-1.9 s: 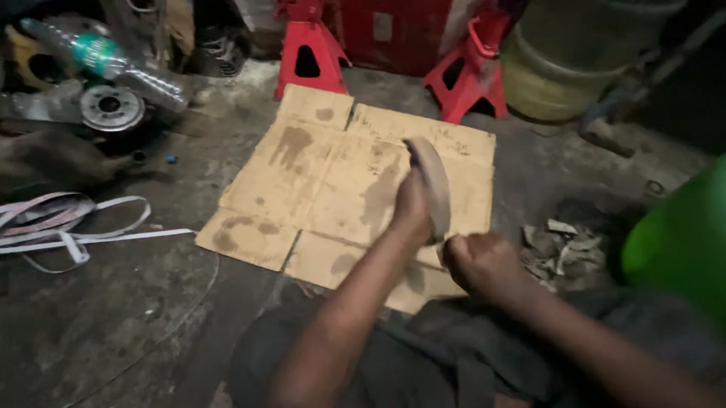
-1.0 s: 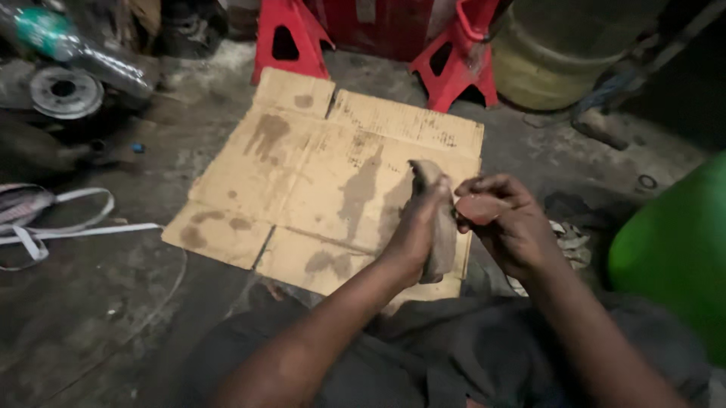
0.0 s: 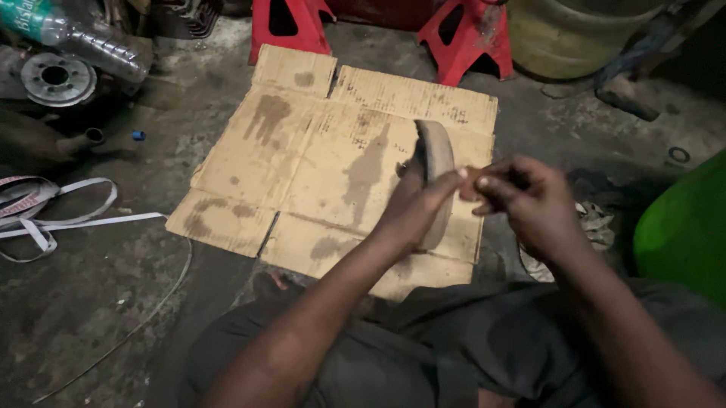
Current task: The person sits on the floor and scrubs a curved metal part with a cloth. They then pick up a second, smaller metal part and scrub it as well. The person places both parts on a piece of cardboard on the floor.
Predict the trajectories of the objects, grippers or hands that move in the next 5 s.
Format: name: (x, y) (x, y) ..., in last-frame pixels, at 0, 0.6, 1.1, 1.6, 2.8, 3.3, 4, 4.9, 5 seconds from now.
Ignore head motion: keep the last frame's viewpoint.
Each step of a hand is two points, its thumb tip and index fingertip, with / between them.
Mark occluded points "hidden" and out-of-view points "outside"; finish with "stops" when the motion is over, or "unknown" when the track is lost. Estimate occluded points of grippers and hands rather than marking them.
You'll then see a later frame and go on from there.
curved metal brake shoe with lever: (439, 176) (445, 197) (433, 182) (415, 167) (414, 174) (401, 164) (374, 145) (383, 154) (388, 153)
small reddish sandpaper piece: (471, 184) (447, 163) (447, 170) (420, 181) (424, 184) (401, 186) (394, 186) (406, 193) (405, 194)
left hand: (455, 176)/(445, 161) (435, 179)/(447, 196) (419, 167)/(441, 188) (401, 149)/(419, 171) (398, 164)/(407, 151) (381, 145)/(414, 145) (329, 128)/(360, 111) (336, 127)/(386, 115) (339, 124)/(389, 118)
right hand: (485, 179)/(478, 175) (456, 190)/(451, 168) (452, 207)/(445, 176) (415, 200)/(411, 184) (426, 208)/(421, 190) (416, 215)/(400, 188) (400, 227)/(388, 194) (404, 214)/(409, 194) (408, 228)/(414, 199)

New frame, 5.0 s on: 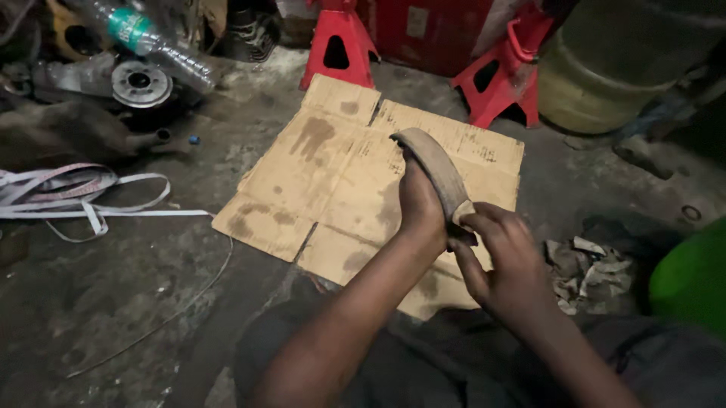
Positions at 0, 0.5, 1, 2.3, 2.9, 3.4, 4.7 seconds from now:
curved metal brake shoe with lever: (441, 179) (463, 212) (461, 230) (459, 243) (460, 250) (447, 254) (439, 249)
small reddish sandpaper piece: (463, 212) (503, 224) (496, 220) (473, 228) (469, 235) hidden hidden
left hand: (403, 150)/(444, 150) (434, 170)/(463, 189) (445, 180)/(483, 220) (470, 263)/(454, 257) (474, 263)/(453, 265) (452, 279)/(444, 270) (446, 284)/(438, 284)
right hand: (462, 242)/(471, 217) (522, 215)/(512, 204) (493, 224)/(500, 214) (479, 239)/(474, 227) (479, 250)/(469, 234) (463, 265)/(456, 250) (449, 280)/(443, 251)

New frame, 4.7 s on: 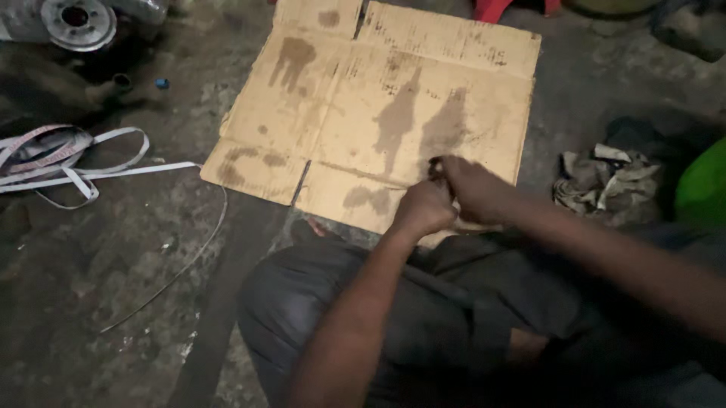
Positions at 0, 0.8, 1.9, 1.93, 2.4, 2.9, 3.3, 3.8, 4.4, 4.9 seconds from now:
curved metal brake shoe with lever: (438, 176) (436, 169) (438, 173) (438, 173) (438, 164) (455, 183) (445, 180) (438, 161) (446, 132) (435, 130)
small reddish sandpaper piece: hidden (469, 190) (456, 142) (453, 145) (454, 173) (471, 162) hidden hidden hidden hidden
left hand: (445, 213)/(438, 213) (452, 177)/(447, 187) (422, 151)/(442, 171) (423, 150)/(443, 173) (442, 168)/(443, 179) (446, 158)/(466, 178) (434, 166)/(456, 172) (437, 151)/(451, 173) (448, 128)/(467, 133) (429, 125)/(465, 128)
right hand: (449, 208)/(442, 178) (491, 194)/(485, 158) (463, 147)/(456, 142) (462, 149)/(454, 143) (456, 172)/(456, 171) (481, 156)/(477, 162) (452, 169)/(463, 174) (455, 177)/(460, 174) (463, 128)/(467, 125) (461, 143)/(464, 139)

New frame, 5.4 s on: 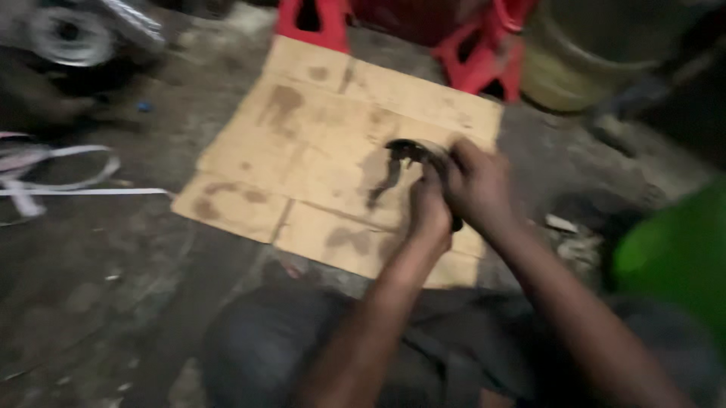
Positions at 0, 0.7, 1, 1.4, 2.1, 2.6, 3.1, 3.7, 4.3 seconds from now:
curved metal brake shoe with lever: (434, 161) (426, 161) (449, 168) (479, 182) (455, 176) (465, 169) (466, 179) (412, 149) (425, 175)
small reddish sandpaper piece: hidden hidden (523, 188) (518, 192) (497, 209) (498, 220) (498, 232) (447, 196) (447, 196)
dirty grey rag: (573, 246) (573, 246) (573, 246) (573, 246) (573, 246) (573, 246) (573, 246) (551, 252) (545, 186)
left hand: (426, 165)/(454, 173) (418, 149)/(442, 154) (431, 145)/(460, 163) (484, 175)/(495, 194) (471, 203)/(467, 208) (472, 166)/(489, 172) (455, 166)/(481, 167) (395, 134)/(397, 122) (395, 148)/(414, 158)
right hand: (446, 168)/(450, 167) (449, 150)/(450, 149) (527, 194)/(527, 208) (523, 199)/(507, 191) (504, 216)/(499, 204) (512, 201)/(508, 192) (498, 248)/(492, 229) (551, 220)/(552, 202) (581, 179)/(580, 188)

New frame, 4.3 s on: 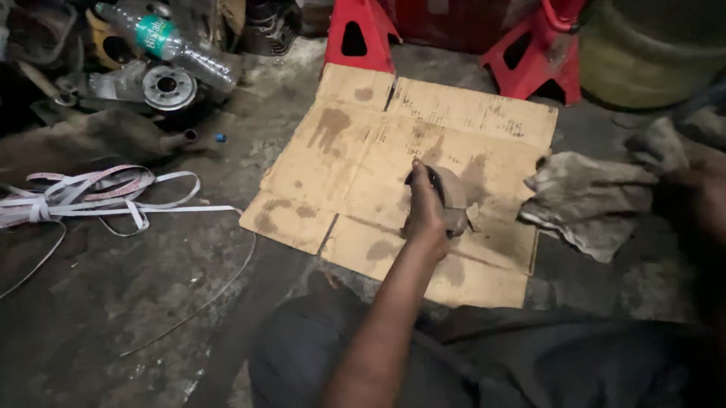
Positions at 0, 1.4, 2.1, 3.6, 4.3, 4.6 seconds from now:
curved metal brake shoe with lever: (449, 193) (558, 283) (546, 247) (456, 220) (472, 195) (470, 197)
dirty grey rag: (592, 198) (511, 213) (512, 210) (600, 324) stops
left hand: (414, 168)/(438, 176) (554, 279)/(549, 272) (532, 250)/(539, 261) (418, 180)/(458, 183) (491, 224)/(482, 208) (460, 199)/(482, 205)
right hand: (641, 189)/(642, 198) (518, 205)/(513, 207) (535, 181)/(543, 176) (472, 210)/(472, 203) (490, 209)/(491, 211) (484, 229)/(485, 228)

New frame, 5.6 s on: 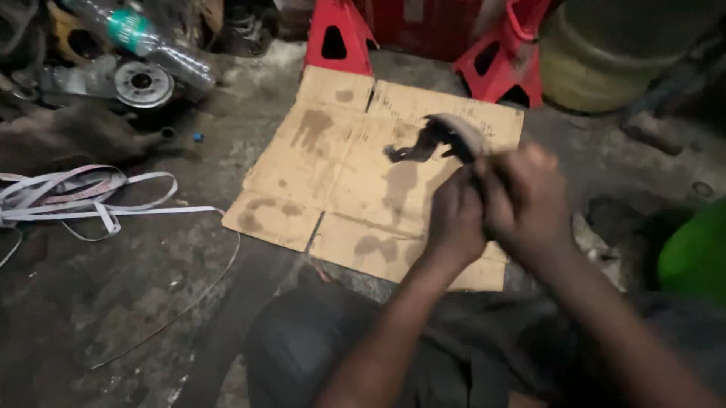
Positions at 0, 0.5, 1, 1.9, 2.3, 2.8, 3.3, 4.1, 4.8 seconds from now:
curved metal brake shoe with lever: (466, 145) (511, 177) (523, 207) (450, 196) (460, 189) (451, 185) (438, 185) (448, 199) (484, 208)
left hand: (478, 176)/(490, 167) (516, 198)/(515, 214) (520, 215)/(514, 211) (408, 178)/(449, 173) (424, 161)/(458, 179) (403, 156)/(455, 156) (426, 171)/(462, 182) (425, 177)/(462, 178) (451, 173)/(498, 192)
right hand: (495, 185)/(495, 179) (514, 138)/(518, 140) (541, 190)/(527, 194) (480, 227)/(480, 220) (476, 223)/(467, 216) (472, 217)/(468, 205) (452, 184)/(451, 168) (462, 204)/(465, 197) (510, 173)/(504, 167)

